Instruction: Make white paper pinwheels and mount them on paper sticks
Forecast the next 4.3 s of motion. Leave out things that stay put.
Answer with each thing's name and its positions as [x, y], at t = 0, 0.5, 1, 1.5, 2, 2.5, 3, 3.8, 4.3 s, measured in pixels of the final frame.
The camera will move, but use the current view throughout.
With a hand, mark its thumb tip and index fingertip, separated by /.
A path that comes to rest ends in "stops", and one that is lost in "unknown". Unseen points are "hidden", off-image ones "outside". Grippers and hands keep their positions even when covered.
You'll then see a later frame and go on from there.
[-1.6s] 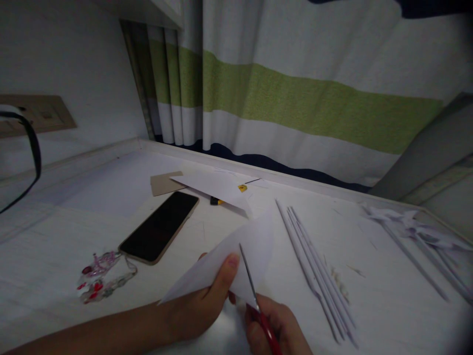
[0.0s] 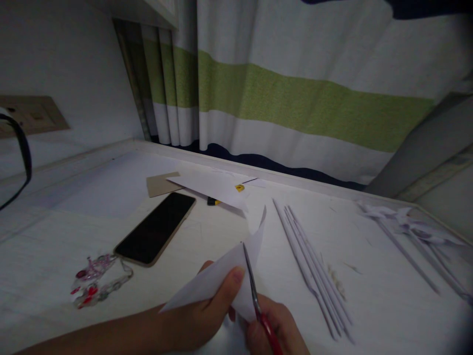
red-handled scissors: hidden hidden [256, 300] [283, 271] [288, 263] [318, 244] [298, 270] [271, 313] [296, 285]
white paper square: [214, 279] [215, 278] [215, 278] [219, 252] [243, 244] [264, 249] [264, 266] [255, 282] [246, 262]
white paper strip: [256, 237] [239, 227] [248, 225] [233, 226] stops
left hand: [242, 265]/[240, 320] [243, 267]/[237, 329] [241, 267]/[238, 326] [237, 249]/[227, 293] [251, 262]/[240, 285] [254, 260]/[250, 262] [263, 275]/[261, 290] [252, 252]/[262, 257] [251, 257]/[253, 245]

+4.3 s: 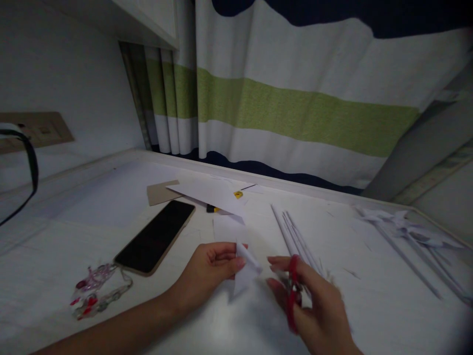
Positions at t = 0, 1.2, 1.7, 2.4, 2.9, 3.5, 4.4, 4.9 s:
red-handled scissors: [293, 291] [281, 285] [275, 283] [261, 291] [250, 296] [249, 297] [255, 298] [286, 283]
white paper square: [245, 268] [247, 294] [240, 273] [224, 253] [226, 255] [226, 256] [227, 258] [237, 271]
left hand: [249, 263]/[251, 251] [251, 263]/[251, 282] [240, 248]/[239, 268] [221, 229]/[219, 247] [224, 233]/[221, 251] [221, 233]/[221, 250] [221, 235]/[223, 251] [232, 244]/[243, 244]
right hand: [274, 288]/[272, 274] [255, 291]/[267, 290] [247, 298]/[259, 291] unknown

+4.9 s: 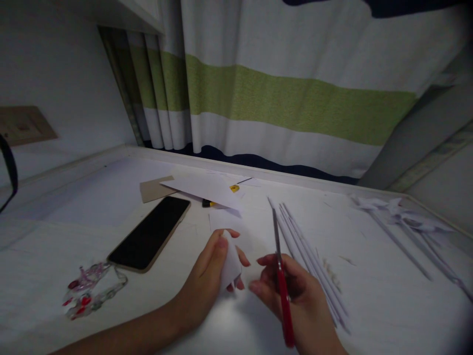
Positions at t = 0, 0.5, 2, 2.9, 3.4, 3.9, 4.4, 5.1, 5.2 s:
red-handled scissors: [282, 273] [287, 273] [270, 267] [290, 248] [298, 241] [303, 241] [302, 245] [294, 250] [289, 253]
white paper square: [231, 264] [251, 269] [245, 263] [251, 247] [250, 249] [254, 245] [250, 250] [243, 256] [236, 254]
left hand: [226, 238]/[238, 237] [237, 250]/[244, 233] [245, 252]/[228, 268] [242, 246]/[247, 253] [243, 248]/[245, 266] [246, 260]/[251, 254] [250, 264]/[257, 274] [251, 275]/[245, 333] [245, 268]/[239, 325]
right hand: [249, 285]/[257, 269] [261, 276]/[263, 270] [249, 291]/[259, 265] [266, 254]/[278, 261] [276, 245]/[279, 244] [279, 242]/[285, 246] [277, 248]/[283, 247] [270, 251]/[274, 255] [268, 255]/[272, 262]

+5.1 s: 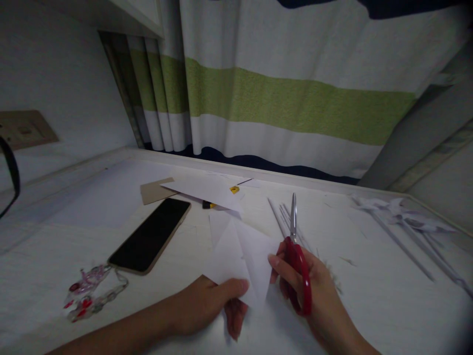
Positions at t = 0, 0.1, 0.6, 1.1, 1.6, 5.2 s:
red-handled scissors: [294, 251] [289, 254] [265, 278] [259, 288] [256, 287] hidden
white paper square: [242, 258] [236, 256] [206, 218] [205, 217] [213, 223] [212, 222]
left hand: [250, 277]/[245, 336] [245, 270]/[239, 328] [217, 230]/[223, 258] [217, 230]/[220, 266] [221, 236]/[224, 273] [220, 237]/[217, 284]
right hand: [270, 253]/[274, 257] [267, 257]/[272, 264] [249, 308]/[253, 305] [244, 311]/[256, 316] [250, 298]/[250, 315] unknown

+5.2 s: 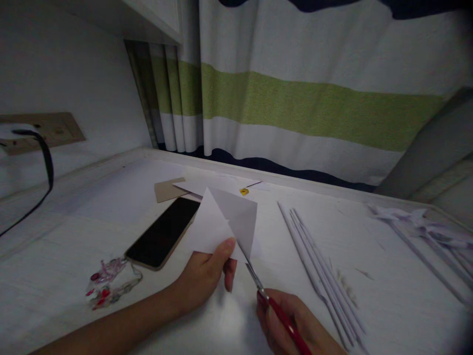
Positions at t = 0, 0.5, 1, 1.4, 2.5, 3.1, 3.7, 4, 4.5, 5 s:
red-handled scissors: hidden hidden [265, 296] [263, 301] [264, 301] [265, 302] [265, 302] [267, 287] [298, 264] [309, 253]
white paper square: [225, 223] [227, 223] [229, 225] [233, 231] [235, 235] [236, 236] [235, 237] [224, 224] [250, 261] [270, 243]
left hand: [232, 238]/[229, 285] [233, 238]/[229, 284] [239, 244]/[228, 292] [241, 248]/[229, 297] [244, 255]/[227, 304] [245, 256]/[227, 304] [244, 258]/[227, 307] [234, 244]/[223, 289] [246, 283]/[249, 287] [247, 249]/[232, 261]

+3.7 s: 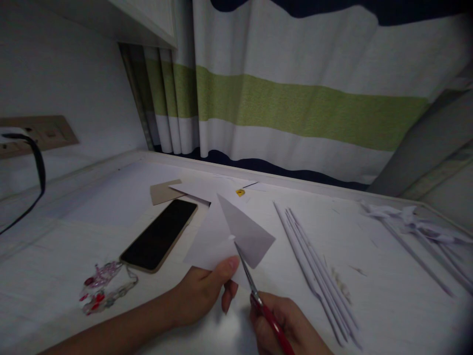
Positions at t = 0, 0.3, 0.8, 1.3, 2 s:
red-handled scissors: [259, 301] [263, 286] [292, 262] [303, 252] [294, 276]
white paper square: [231, 238] [219, 225] [245, 261] [265, 243] [256, 263]
left hand: [239, 258]/[222, 307] [229, 244]/[218, 289] [241, 283]/[244, 286] [242, 249]/[227, 261] [260, 284]/[246, 319]
right hand: [247, 320]/[258, 338] [245, 303]/[260, 315] [273, 273]/[274, 266] [282, 258]/[293, 268] [267, 279]/[280, 296]

